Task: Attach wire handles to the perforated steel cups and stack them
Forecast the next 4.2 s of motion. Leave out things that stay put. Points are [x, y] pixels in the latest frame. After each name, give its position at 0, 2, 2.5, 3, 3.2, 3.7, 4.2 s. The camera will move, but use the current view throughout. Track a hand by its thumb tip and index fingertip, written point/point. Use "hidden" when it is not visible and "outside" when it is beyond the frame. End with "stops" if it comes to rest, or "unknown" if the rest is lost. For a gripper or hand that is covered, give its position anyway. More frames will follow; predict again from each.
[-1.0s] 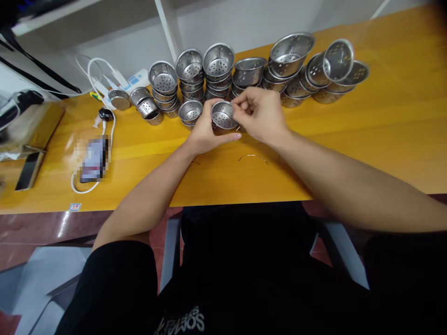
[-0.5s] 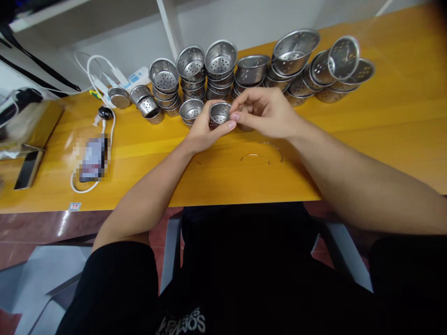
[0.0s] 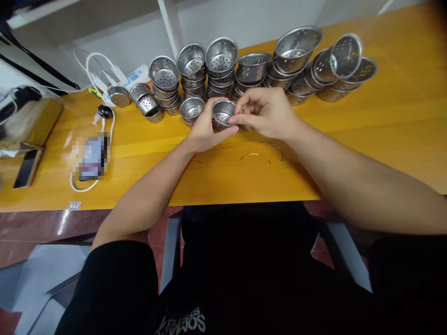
perforated steel cup: [223, 114] hidden hidden [378, 56] stops
perforated steel cup: [191, 109] [191, 109] [191, 109] [193, 108] [194, 109] [203, 109] [214, 115]
thin wire handle: [277, 147] [277, 147] [277, 147] [277, 147] [277, 147] [270, 145] [272, 120]
left hand: [233, 130]/[227, 99] [232, 137]/[233, 104] [230, 139]/[232, 109] [203, 117]/[188, 92] [201, 126]/[188, 101] [214, 125]/[198, 95] [227, 135]/[214, 103]

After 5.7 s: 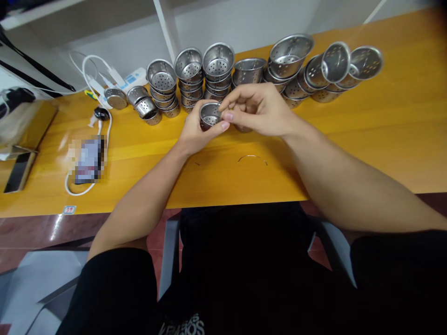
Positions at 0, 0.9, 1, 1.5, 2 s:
left hand: [229, 126]/[218, 105] [230, 131]/[219, 104] [230, 131]/[219, 104] [220, 128]/[209, 95] [220, 124]/[208, 90]
right hand: [210, 119]/[213, 112] [207, 126]/[221, 118] [208, 124]/[222, 119] [213, 118]/[217, 105] [216, 123]/[213, 113]

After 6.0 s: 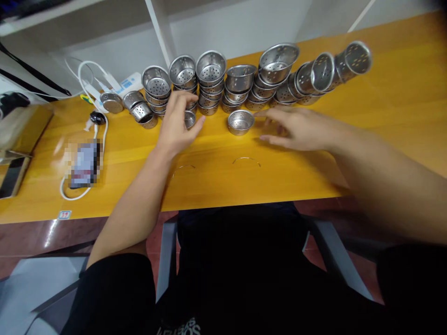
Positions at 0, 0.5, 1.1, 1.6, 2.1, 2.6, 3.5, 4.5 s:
perforated steel cup: [188, 120] [188, 121] [199, 122] [197, 117] [196, 119] [198, 117] [208, 121] [205, 121]
thin wire handle: [247, 158] [242, 158] [246, 166] [243, 163] [240, 163] [235, 117] [218, 115] [215, 118]
left hand: [206, 123]/[198, 102] [192, 137]/[183, 115] [214, 138]/[203, 112] [212, 130]/[198, 102] [214, 133]/[199, 106] [212, 130]/[201, 103] [219, 143]/[207, 108] [216, 135]/[211, 112]
right hand: [260, 137]/[253, 120] [251, 163]/[253, 163] [256, 149]/[253, 151] [252, 167]/[255, 171] [251, 167]/[250, 168] [228, 123]/[231, 119] [214, 121]/[213, 117] [211, 128]/[217, 121]

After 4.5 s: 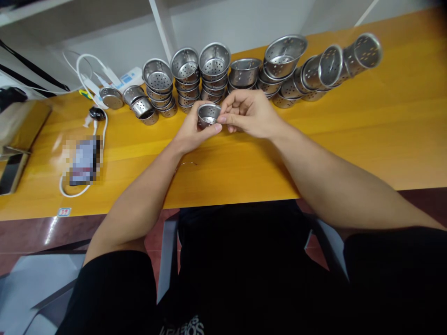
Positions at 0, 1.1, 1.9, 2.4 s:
left hand: [218, 132]/[213, 107] [220, 135]/[214, 105] [215, 129]/[205, 97] [214, 130]/[205, 95]
right hand: [215, 123]/[220, 116] [211, 128]/[222, 119] [210, 121]/[211, 115] [213, 124]/[209, 117]

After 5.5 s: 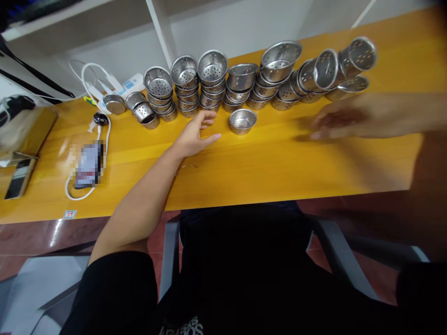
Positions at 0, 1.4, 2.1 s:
perforated steel cup: [242, 122] [198, 116] [196, 114]
thin wire handle: [186, 167] [194, 177] [212, 164]
left hand: [217, 138]/[216, 117] [209, 133]/[200, 106] [208, 131]/[198, 99]
right hand: [306, 126]/[316, 120] [199, 171]/[192, 172] [222, 160]/[221, 162]

